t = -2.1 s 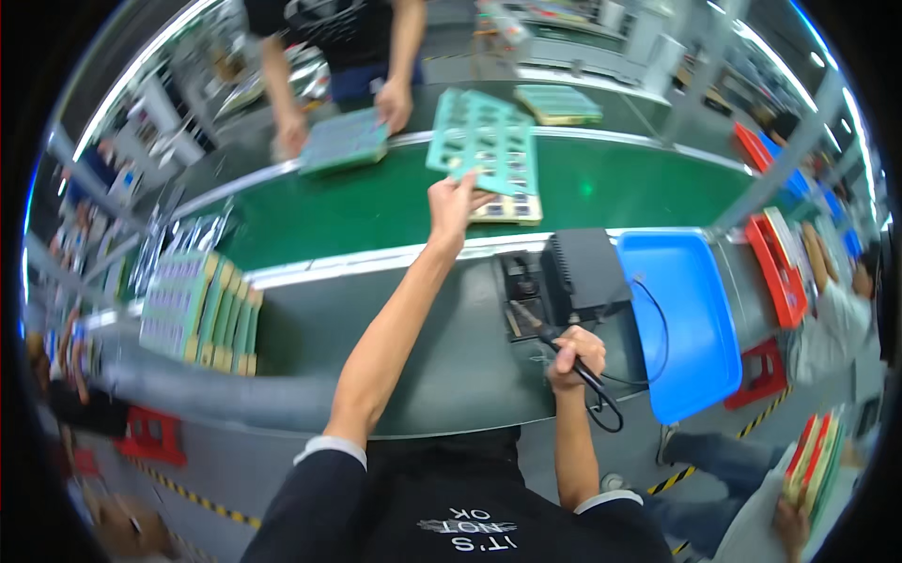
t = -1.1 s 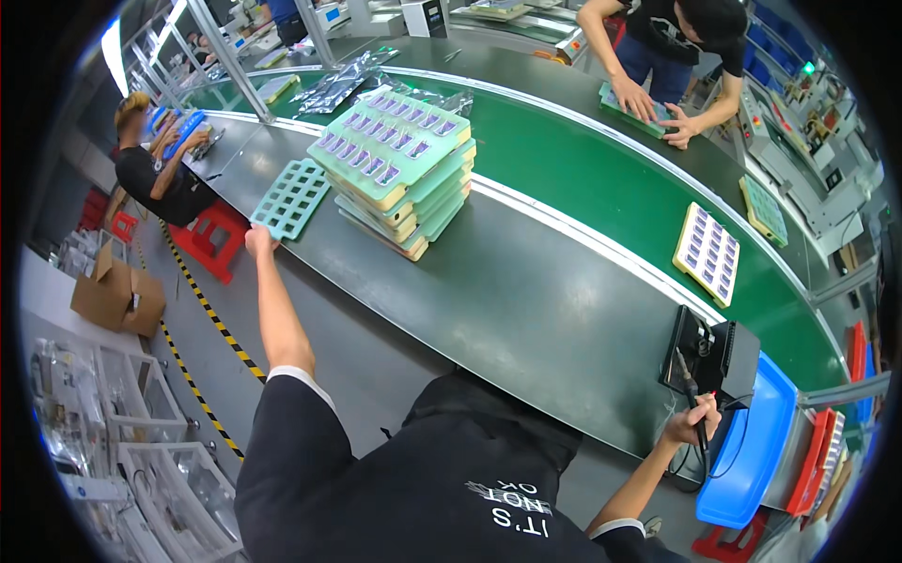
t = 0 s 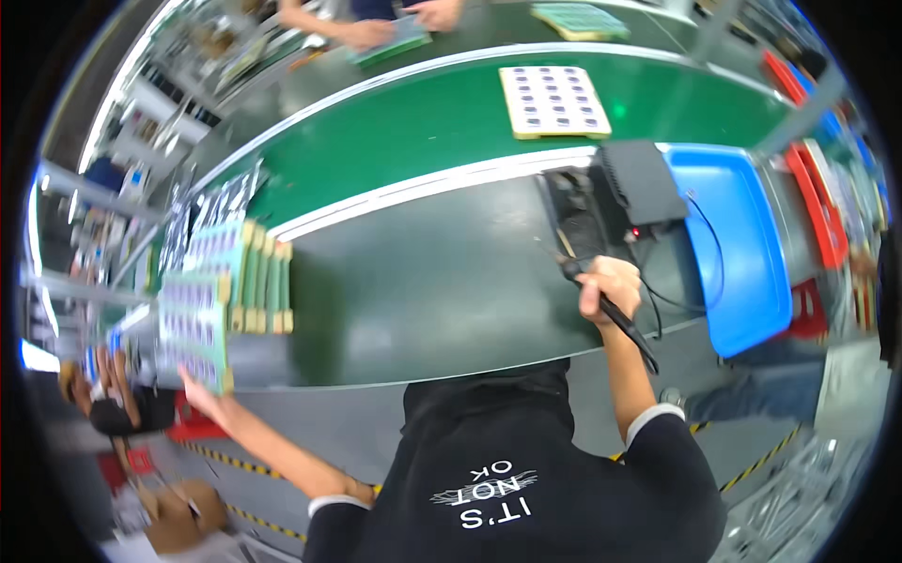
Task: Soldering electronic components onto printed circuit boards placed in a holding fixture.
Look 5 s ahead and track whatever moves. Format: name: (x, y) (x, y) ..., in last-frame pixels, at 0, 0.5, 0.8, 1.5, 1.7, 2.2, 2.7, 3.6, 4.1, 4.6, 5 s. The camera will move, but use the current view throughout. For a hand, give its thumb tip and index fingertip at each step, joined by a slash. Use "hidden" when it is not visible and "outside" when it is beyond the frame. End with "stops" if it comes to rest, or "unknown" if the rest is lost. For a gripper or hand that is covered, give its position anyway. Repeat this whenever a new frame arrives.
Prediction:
black soldering iron: (595, 293) (650, 279) (640, 292) (596, 255) (591, 247) (592, 236) (583, 235) (583, 249) (581, 255) (581, 259) (571, 255)
pale green slotted fixture cover: (193, 329) (391, 328) (443, 292) (452, 304) stops
yellow fixture tray with purple modules: (202, 331) (390, 328) (442, 292) (446, 302) (440, 301) (441, 302) (436, 301) (441, 302) stops
left hand: (181, 365)/(190, 355) (323, 294)/(328, 263) (414, 236)/(428, 225) (351, 277)/(364, 274) (348, 291)/(357, 285) (358, 287)/(365, 284) (358, 288)/(366, 287) (354, 290)/(364, 286) (351, 291)/(362, 291) stops
right hand: (589, 276)/(595, 279) (674, 279)/(667, 276) (670, 292)/(663, 298) (620, 248)/(622, 257) (615, 236)/(615, 251) (617, 225)/(614, 235) (606, 221)/(602, 234) (604, 237)/(607, 250) (606, 253)/(608, 255) (606, 258)/(607, 256) (596, 255)/(600, 249)

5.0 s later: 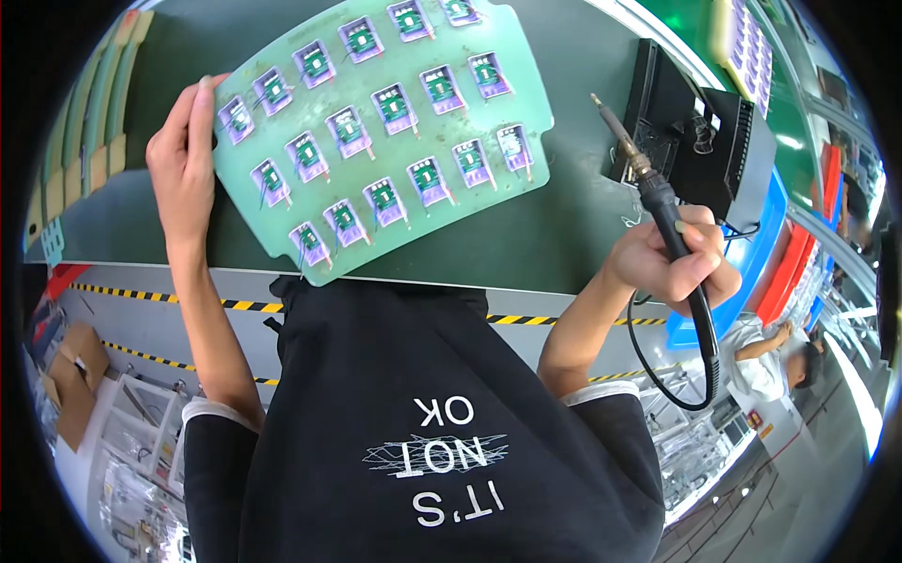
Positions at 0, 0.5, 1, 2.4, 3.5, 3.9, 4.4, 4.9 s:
black soldering iron: (661, 205) (663, 202) (669, 187) (717, 254) (715, 249) (700, 239) (695, 225) (693, 234)
pale green slotted fixture cover: (381, 124) (380, 121) (376, 124) (391, 103) hidden hidden (58, 260) (40, 253)
yellow fixture tray with purple modules: (381, 124) (369, 129) (351, 138) (390, 100) outside stops
left hand: (208, 92)/(223, 84) (201, 168)/(218, 143) (244, 169)/(256, 151) (260, 125)/(283, 110) outside unknown
right hand: (708, 259)/(702, 237) (711, 237)/(696, 231) (720, 222)/(702, 224) (747, 310)/(728, 290) (737, 275)/(719, 265) (731, 268)/(713, 257) (734, 244)/(708, 243) (730, 239)/(705, 233)

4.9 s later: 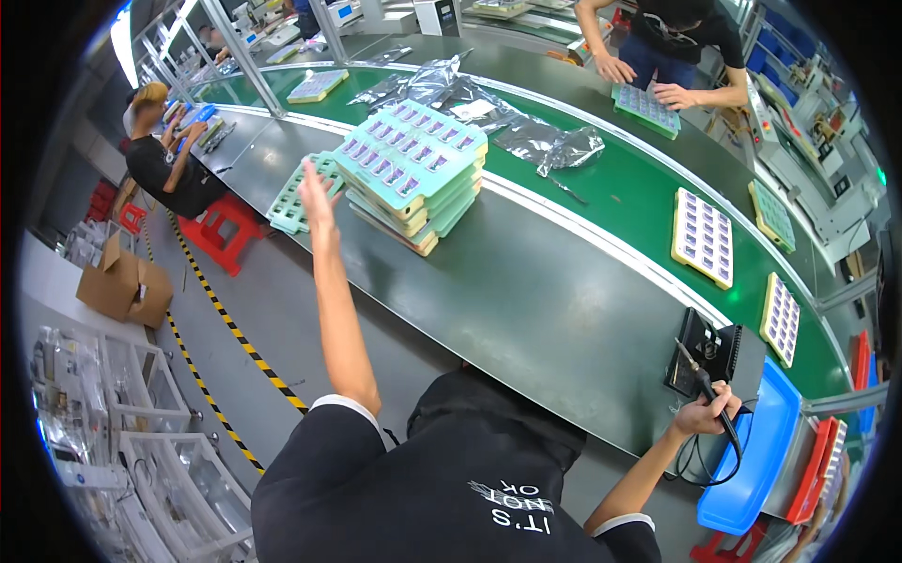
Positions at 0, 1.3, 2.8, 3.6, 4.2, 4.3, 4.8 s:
black soldering iron: (712, 394) (718, 390) (704, 376) stops
turquoise slotted fixture cover: (410, 149) (536, 327) (568, 316) (565, 321) stops
yellow fixture tray with purple modules: (413, 159) (531, 326) (562, 323) stops
left hand: (308, 169)/(311, 174) (521, 275)/(532, 255) (502, 287)/(502, 276) (504, 295)/(503, 284) (506, 294)/(510, 280) (506, 296)/(509, 281) (500, 299)/(503, 283)

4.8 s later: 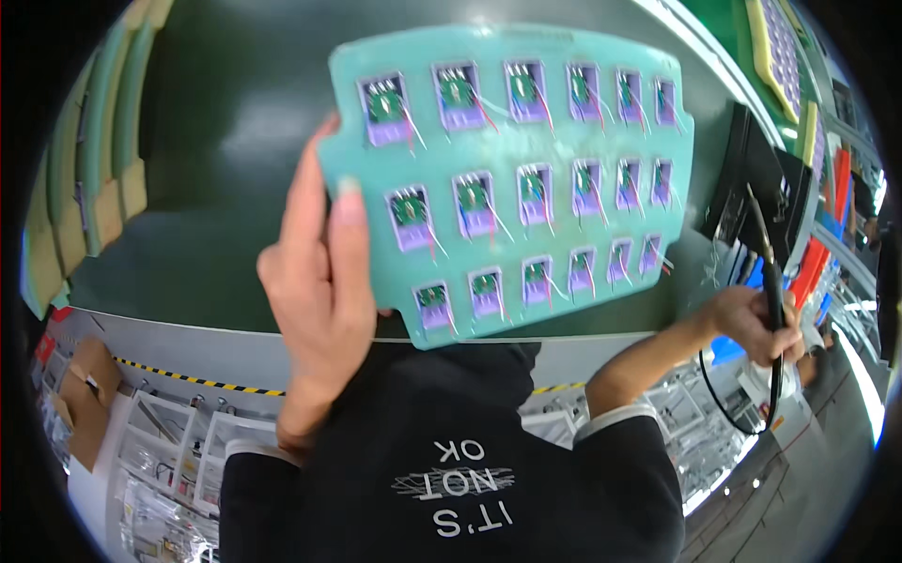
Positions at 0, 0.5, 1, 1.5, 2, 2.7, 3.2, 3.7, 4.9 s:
black soldering iron: (771, 281) (774, 294) (764, 311) (758, 317) (685, 371) (646, 375) (643, 376) (701, 367) (662, 349)
turquoise slotted fixture cover: (521, 186) (531, 191) (526, 179) (548, 186) (556, 233) (541, 238) (541, 237) (529, 231) (528, 219)
yellow fixture tray with purple modules: (527, 190) (536, 189) (525, 172) (549, 181) (553, 233) (539, 238) (539, 237) (527, 231) (528, 219)
left hand: (342, 199)/(333, 138) (361, 183)/(359, 121) (351, 183)/(340, 119) (395, 208)/(382, 148) (456, 292)/(400, 207) (435, 299)/(376, 213) (436, 302)/(373, 211) (413, 303)/(350, 216) (409, 296)/(347, 216)
right hand: (800, 333)/(781, 328) (799, 348)/(778, 337) (784, 375)/(769, 354) (785, 380)/(774, 359) (730, 423)/(717, 400) (685, 440)/(682, 406) (673, 457)/(681, 408) (743, 426)/(730, 404) (702, 398)/(701, 383)

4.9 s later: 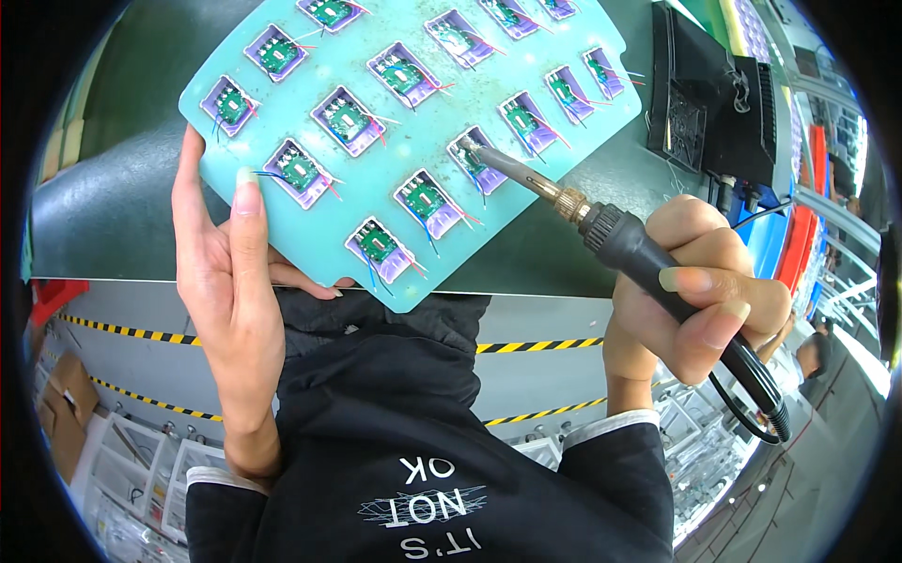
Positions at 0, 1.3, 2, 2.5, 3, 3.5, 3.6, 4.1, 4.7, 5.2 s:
black soldering iron: (623, 243) (730, 245) (748, 241) (742, 253) (738, 242) (744, 225) (747, 224) (740, 219) (749, 265) (758, 342)
turquoise slotted fixture cover: (402, 110) (404, 112) (449, 96) (442, 106) (431, 112) (432, 109) (437, 109) (427, 113) (457, 72) outside
yellow fixture tray with purple modules: (402, 110) (403, 112) (447, 96) (441, 106) (431, 112) (435, 108) (440, 108) (431, 111) (456, 72) outside
left hand: (241, 183)/(214, 128) (215, 185)/(199, 124) (257, 155)/(236, 97) (258, 175)/(234, 132) (260, 172)/(256, 136) (268, 176)/(263, 138) (278, 173)/(274, 138) (271, 176)/(304, 146) (286, 51)/(324, 68) unknown
right hand: (715, 308)/(705, 294) (799, 302)/(780, 282) (805, 295)/(789, 275) (795, 305)/(775, 291) (793, 291)/(770, 286) (798, 276)/(774, 266) (799, 274)/(775, 264) (797, 265)/(771, 259) (772, 283)/(766, 279) (762, 349)/(756, 340)

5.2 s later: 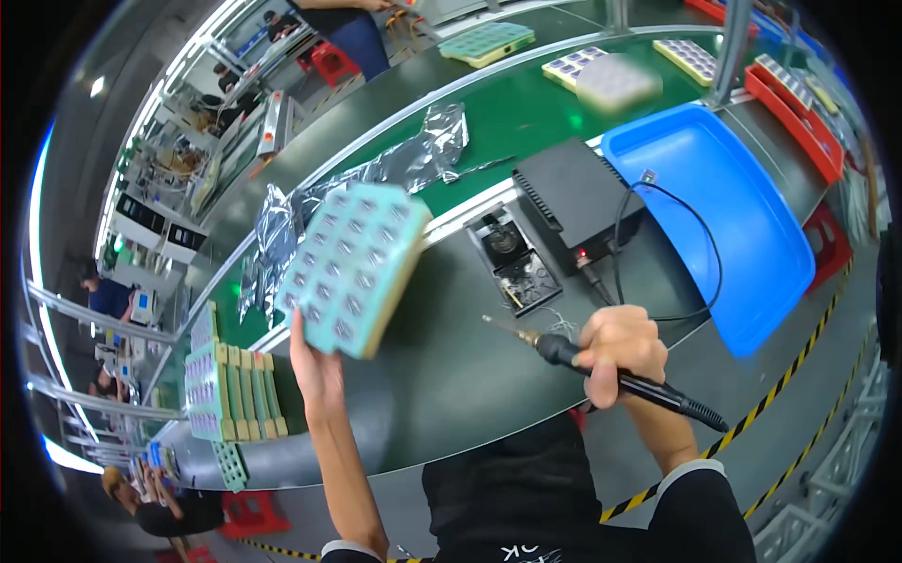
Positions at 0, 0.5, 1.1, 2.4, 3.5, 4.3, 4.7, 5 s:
black soldering iron: (581, 359) (621, 378) (632, 379) (482, 359) (441, 376) (471, 360) (476, 338) (465, 361)
turquoise slotted fixture cover: (348, 267) (431, 120) (445, 108) (227, 458) hidden hidden hidden hidden
yellow fixture tray with purple modules: (362, 274) (436, 130) (447, 131) stops
green fixture with circuit boards: (206, 391) (206, 391) (206, 391) (206, 391) (232, 482) (348, 403) (351, 390) (351, 390)
left hand: (296, 311)/(309, 291) (419, 134)/(432, 127) (445, 121)/(452, 117) (235, 490)/(243, 493) (229, 516)/(224, 505) (316, 360)/(326, 336) (276, 304)/(293, 300) (288, 346)/(311, 350)
right hand: (588, 360)/(594, 354) (636, 380)/(641, 376) (656, 378)/(661, 368) (499, 347)/(507, 349) (442, 364)/(451, 366) (488, 342)/(486, 351) (504, 336)/(509, 343) (480, 364)/(485, 367)

